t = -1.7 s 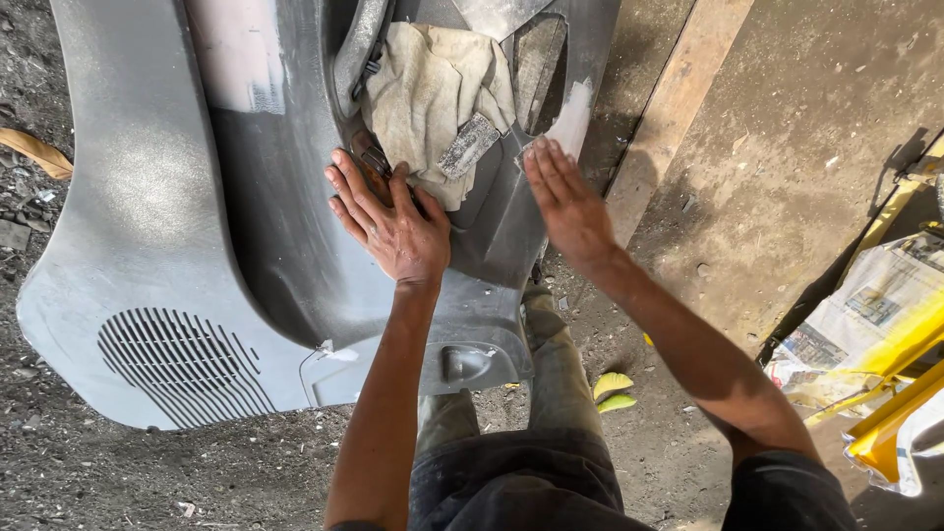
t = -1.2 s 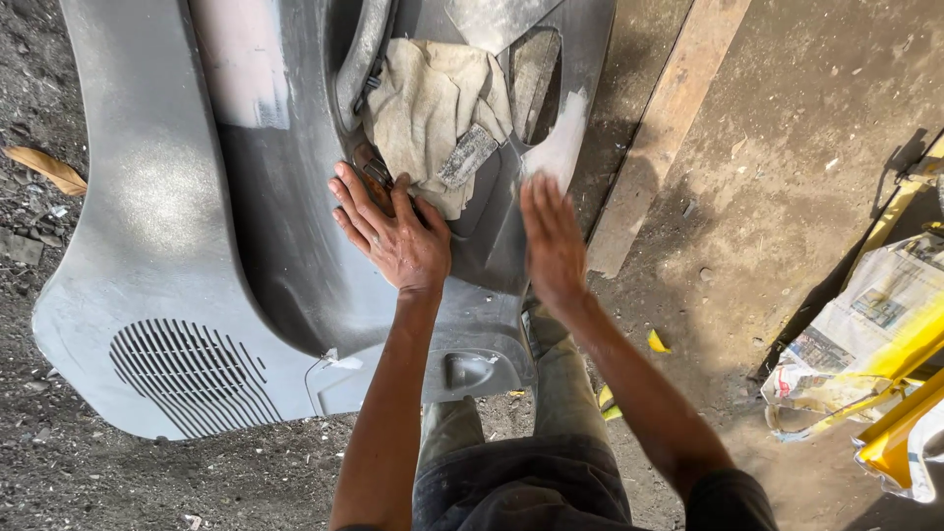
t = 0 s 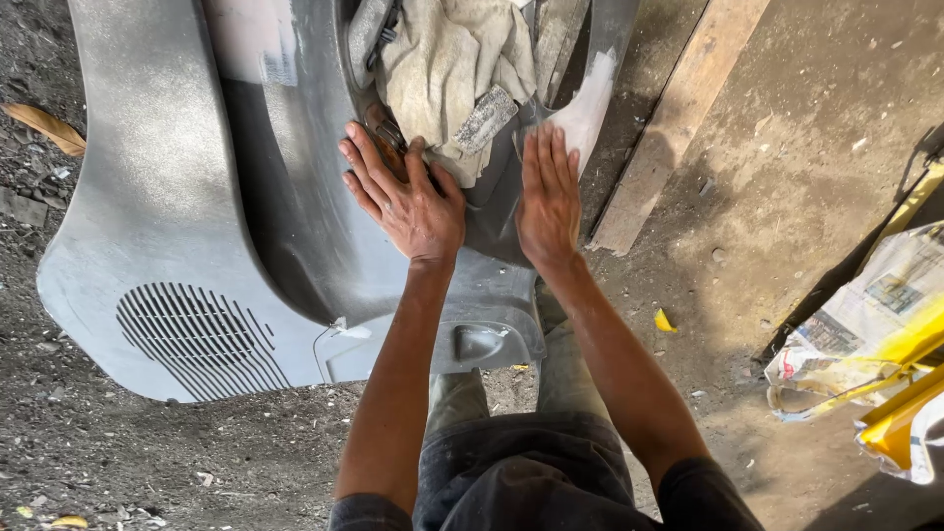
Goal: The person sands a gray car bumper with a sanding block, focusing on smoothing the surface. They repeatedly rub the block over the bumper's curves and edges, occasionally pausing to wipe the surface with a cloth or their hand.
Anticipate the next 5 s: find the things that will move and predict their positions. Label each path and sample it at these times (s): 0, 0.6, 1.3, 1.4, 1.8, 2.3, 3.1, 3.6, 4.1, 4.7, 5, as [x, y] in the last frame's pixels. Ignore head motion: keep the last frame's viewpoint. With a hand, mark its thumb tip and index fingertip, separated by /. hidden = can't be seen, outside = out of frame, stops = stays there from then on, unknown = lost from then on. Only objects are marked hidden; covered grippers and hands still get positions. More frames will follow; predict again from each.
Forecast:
small gray folded sandpaper pad: [527, 136] [538, 122] [553, 131] [556, 133] [562, 177] [607, 102] [608, 75] [564, 156] [595, 68] [590, 81] [541, 98]
right hand: [541, 173]/[534, 132] [549, 161]/[547, 121] [553, 142]/[559, 107] [552, 163]/[563, 126] [558, 194]/[578, 160] [610, 89]/[623, 77] [602, 60]/[609, 77] [578, 174]/[556, 151] [611, 97]/[593, 65] [612, 126]/[589, 82] [552, 169]/[542, 122]

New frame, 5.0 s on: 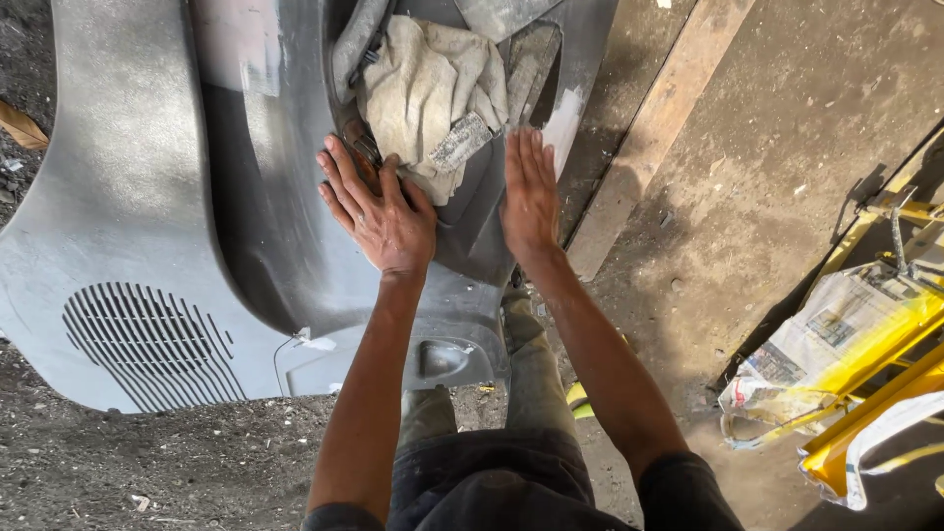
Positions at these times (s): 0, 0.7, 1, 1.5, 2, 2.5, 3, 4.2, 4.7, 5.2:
small gray folded sandpaper pad: [518, 131] [535, 147] [573, 136] [518, 180] [514, 137] [516, 194] [561, 125] [563, 109] [524, 172] [565, 94]
right hand: [525, 197]/[518, 153] [540, 153]/[541, 116] [559, 147]/[566, 120] [527, 195]/[511, 169] [531, 177]/[515, 147] [541, 211]/[515, 187] [579, 157]/[560, 124] [574, 132]/[556, 109] [542, 203]/[519, 181] [582, 114]/[564, 86]

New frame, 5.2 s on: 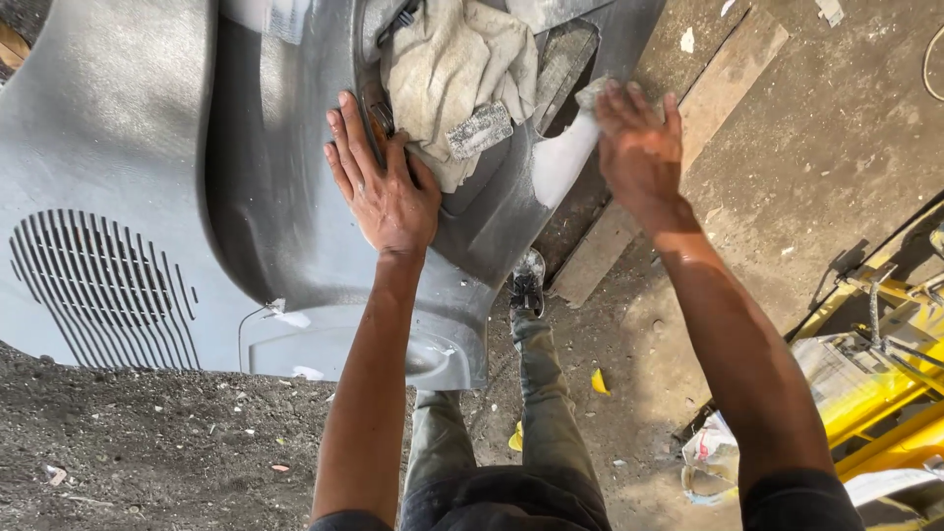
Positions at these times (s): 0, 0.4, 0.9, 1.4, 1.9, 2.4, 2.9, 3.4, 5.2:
small gray folded sandpaper pad: [594, 97] [580, 119] [576, 139] [605, 113] [576, 126] [565, 122] [624, 118] [580, 174] [544, 449]
right hand: [608, 120]/[595, 89] [565, 114]/[582, 116] [566, 124]/[586, 126] [588, 107]/[595, 104] [568, 116]/[585, 117] [568, 122]/[581, 120] [600, 108]/[612, 109] [572, 161]/[586, 163] [527, 458]/[541, 436]

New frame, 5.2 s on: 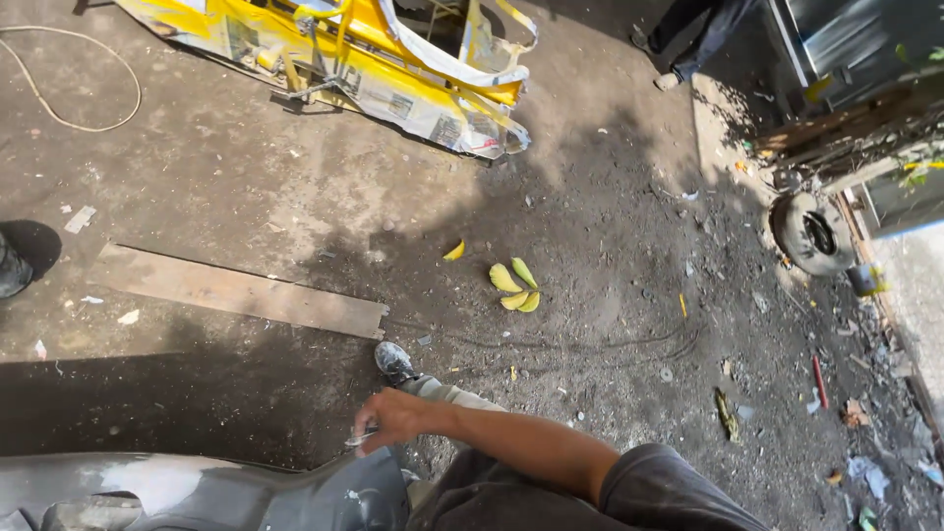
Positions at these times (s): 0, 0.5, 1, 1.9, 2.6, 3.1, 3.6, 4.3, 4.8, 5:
small gray folded sandpaper pad: [361, 437] [449, 422] [485, 413] outside outside outside outside outside outside outside
right hand: [362, 456]/[358, 438] [444, 449]/[439, 433] [502, 437]/[486, 413] outside outside outside outside outside outside outside

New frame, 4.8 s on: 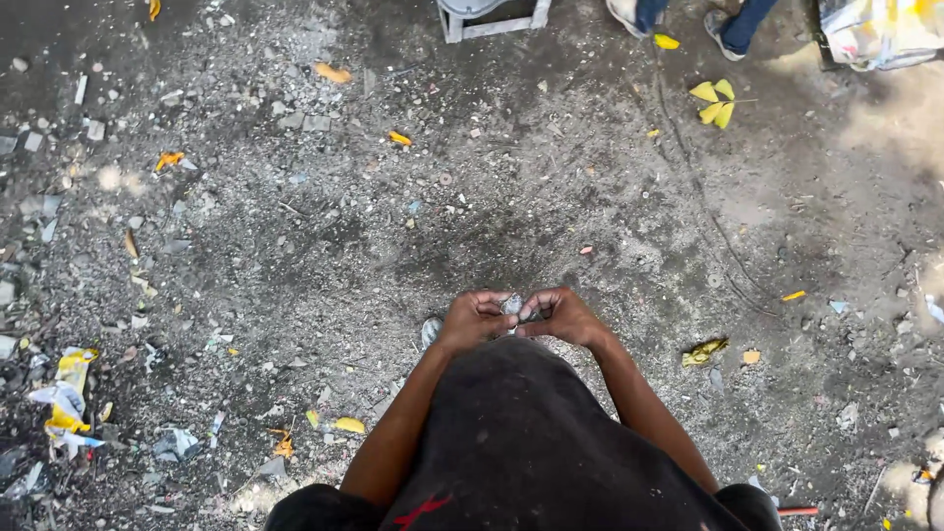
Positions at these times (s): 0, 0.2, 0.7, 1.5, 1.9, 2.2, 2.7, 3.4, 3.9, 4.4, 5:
small gray folded sandpaper pad: [515, 307] [489, 308] [447, 303] [461, 271] [529, 162] [564, 57] outside outside outside outside outside
left hand: [513, 322]/[511, 296] [488, 322]/[485, 299] [444, 318]/[441, 316] [460, 282]/[455, 283] [525, 169]/[519, 170] [556, 62]/[549, 60] outside outside outside outside outside
right hand: [522, 332]/[523, 321] [496, 332]/[496, 321] [452, 331]/[454, 320] [467, 295]/[466, 288] [533, 177]/[532, 173] [567, 60]/[564, 60] outside outside outside outside outside

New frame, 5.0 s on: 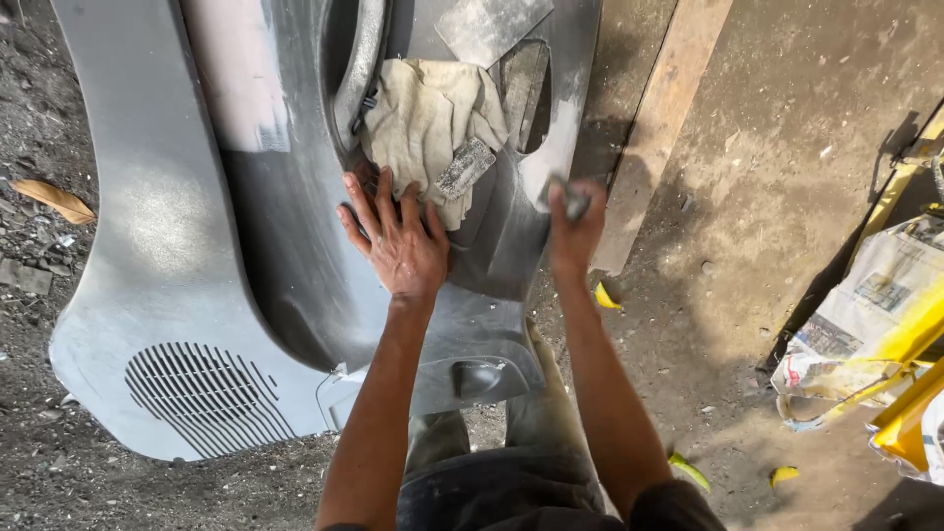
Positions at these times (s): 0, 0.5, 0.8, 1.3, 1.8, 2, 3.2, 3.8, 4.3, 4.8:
small gray folded sandpaper pad: [566, 198] [577, 146] [563, 193] [551, 204] [559, 171] [626, 53] [574, 147] [555, 196] [568, 159] [551, 180]
left hand: [429, 206]/[415, 190] [429, 204]/[416, 189] [430, 208]/[419, 194] [427, 203]/[416, 188] [427, 212]/[417, 199] [426, 214]/[417, 200] [420, 213]/[413, 201] [414, 213]/[412, 205] [390, 216]/[368, 201] [383, 227]/[367, 204]
right hand: [556, 186]/[573, 186] [567, 129]/[581, 134] [557, 166]/[574, 165] [549, 176]/[566, 177] [554, 148]/[570, 151] [614, 23]/[629, 35] [555, 136]/[570, 131] [550, 174]/[561, 170] [553, 153]/[569, 145] [553, 153]/[571, 162]

